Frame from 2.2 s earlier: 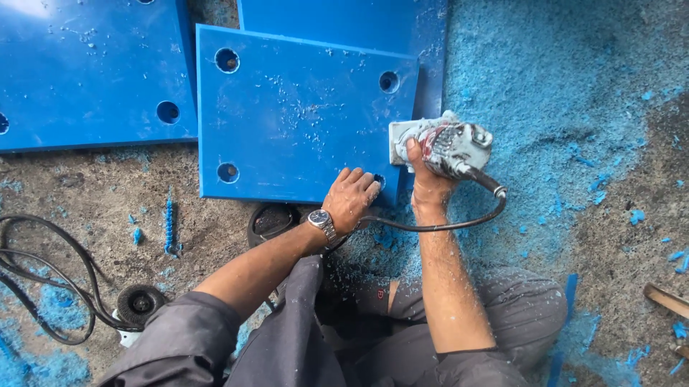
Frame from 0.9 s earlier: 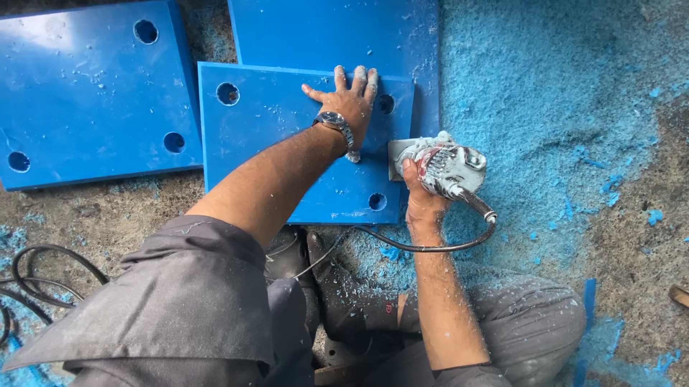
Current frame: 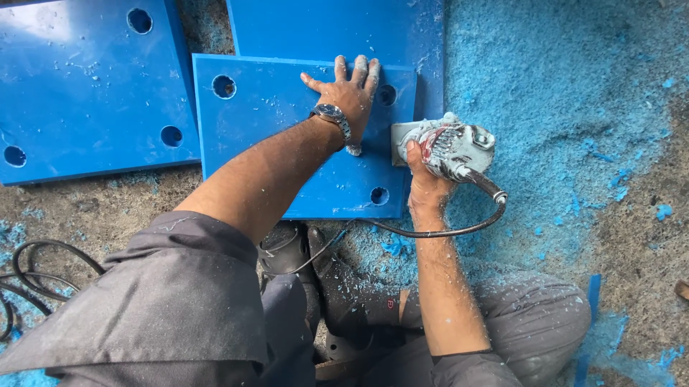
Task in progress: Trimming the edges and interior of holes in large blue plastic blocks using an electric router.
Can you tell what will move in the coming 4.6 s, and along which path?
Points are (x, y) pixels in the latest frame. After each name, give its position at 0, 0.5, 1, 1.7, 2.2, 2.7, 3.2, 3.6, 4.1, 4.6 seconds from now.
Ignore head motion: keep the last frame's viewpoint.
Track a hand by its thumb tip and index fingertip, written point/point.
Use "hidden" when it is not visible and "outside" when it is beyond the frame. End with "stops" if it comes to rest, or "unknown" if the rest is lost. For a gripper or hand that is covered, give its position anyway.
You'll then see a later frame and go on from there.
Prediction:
corded electric trim router: (449, 148) (450, 140) (453, 129) (455, 116) (458, 109) (460, 100) (462, 93) (463, 84) (463, 76) (465, 66)
left hand: (357, 153)/(376, 63) (358, 152)/(376, 62) (358, 148)/(375, 60) (358, 145)/(375, 58) (356, 142)/(375, 57) (357, 135)/(375, 57) (358, 140)/(376, 56) stops
right hand: (409, 148)/(442, 129) (411, 139)/(445, 119) (412, 131)/(445, 110) (414, 118)/(451, 98) (415, 112)/(454, 89) (416, 103)/(460, 80) (417, 96)/(461, 71) (417, 89)/(462, 65) (417, 81)/(463, 59) (419, 74)/(461, 51)

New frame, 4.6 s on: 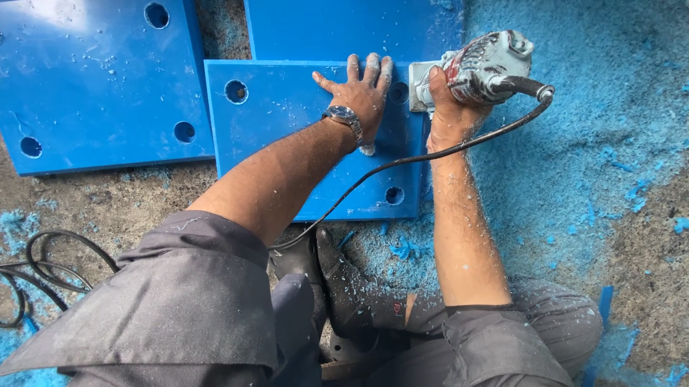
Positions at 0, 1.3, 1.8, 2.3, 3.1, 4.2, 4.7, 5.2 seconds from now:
corded electric trim router: (479, 71) (483, 54) (485, 47) (486, 41) (488, 30) (443, 267) (516, 261) (521, 283)
blue plastic block with four holes: (317, 141) (317, 144) (318, 146) (318, 145) (317, 144) (328, 212) stops
left hand: (368, 144)/(388, 63) (371, 148)/(390, 64) (371, 143)/(390, 65) (370, 152)/(389, 64) (372, 152)/(388, 61) (410, 278)/(408, 263) (375, 324)/(368, 302) (357, 292)/(349, 276)
right hand: (433, 78)/(476, 56) (436, 64)/(474, 45) (438, 58)/(480, 38) (439, 51)/(485, 32) (443, 40)/(489, 21) (430, 279)/(445, 256) (503, 282)/(504, 252) (508, 314)/(506, 276)

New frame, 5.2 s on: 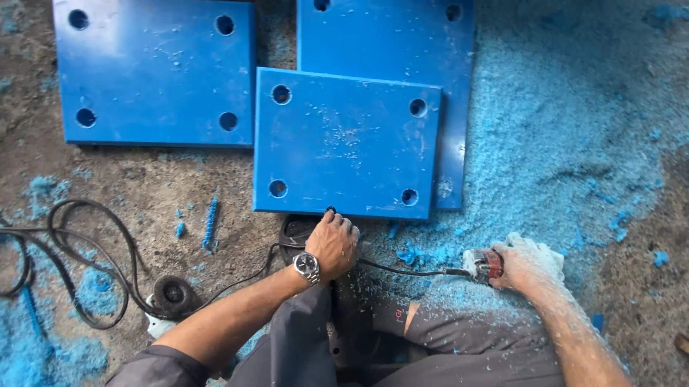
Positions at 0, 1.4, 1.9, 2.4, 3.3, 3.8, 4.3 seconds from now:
blue plastic block with four holes: (346, 144) (268, 122) (243, 115) (201, 107) (115, 77) stops
left hand: (355, 249)/(349, 236) (194, 169)/(191, 168) (280, 180)/(262, 148) (310, 173)/(308, 148) (239, 164)/(236, 125) (220, 162)/(240, 131) (214, 157)/(235, 127)
right hand: (495, 284)/(494, 249) (343, 165)/(367, 158) (348, 174)/(360, 154) (369, 172)/(383, 148) (372, 173)/(385, 150) stops

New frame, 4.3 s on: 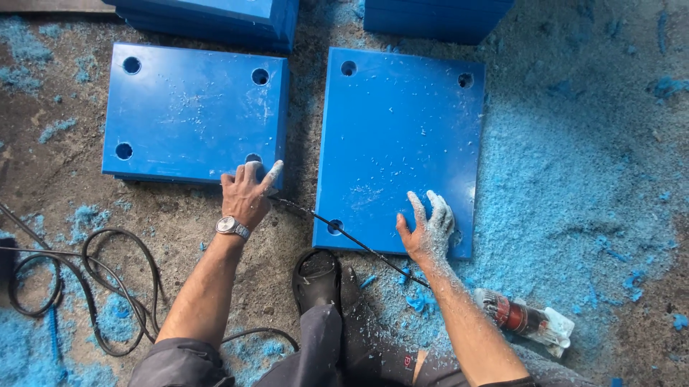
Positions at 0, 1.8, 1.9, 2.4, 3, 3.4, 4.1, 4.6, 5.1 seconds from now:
blue plastic block with four holes: (194, 115) (246, 114) stops
blue plastic block with four holes: hidden hidden outside outside (404, 164) (415, 160) (409, 143) (402, 144) (401, 144)
right hand: (402, 214)/(414, 192) (427, 200)/(440, 181) (430, 198)/(443, 179) (471, 144)/(455, 149) (450, 194)/(450, 190) (463, 183)/(458, 185) (445, 209)/(476, 190) (444, 210)/(475, 194) (449, 212)/(475, 196)

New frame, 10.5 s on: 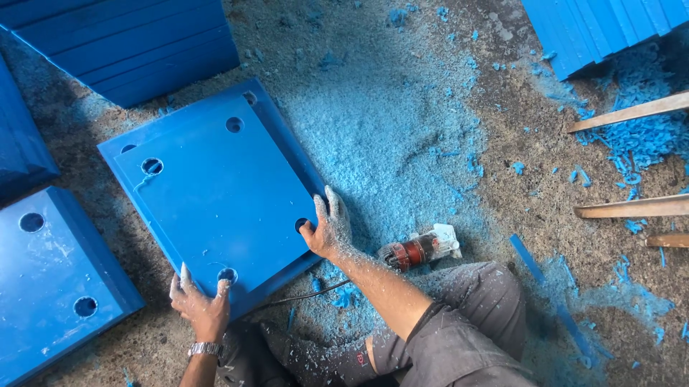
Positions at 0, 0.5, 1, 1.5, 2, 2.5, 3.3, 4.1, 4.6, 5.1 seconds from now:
blue plastic block with four holes: (226, 197) (225, 196) (227, 198) (225, 203) (225, 220) (234, 217) (223, 217) (210, 228) (213, 225) (217, 224)
left hand: (229, 280)/(182, 265) (231, 278)/(182, 266) (231, 282)/(183, 267) (229, 287)/(184, 272) (230, 305)/(188, 299) (181, 255)/(150, 244) (157, 186)/(156, 190) (158, 237)/(144, 243) (135, 220)/(128, 214) (137, 202)/(139, 201)
right hand: (308, 223)/(318, 195) (309, 222)/(319, 195) (310, 224)/(320, 195) (308, 227)/(317, 199) (319, 246)/(323, 222) (291, 247)/(287, 221) (249, 248)/(243, 223) stops

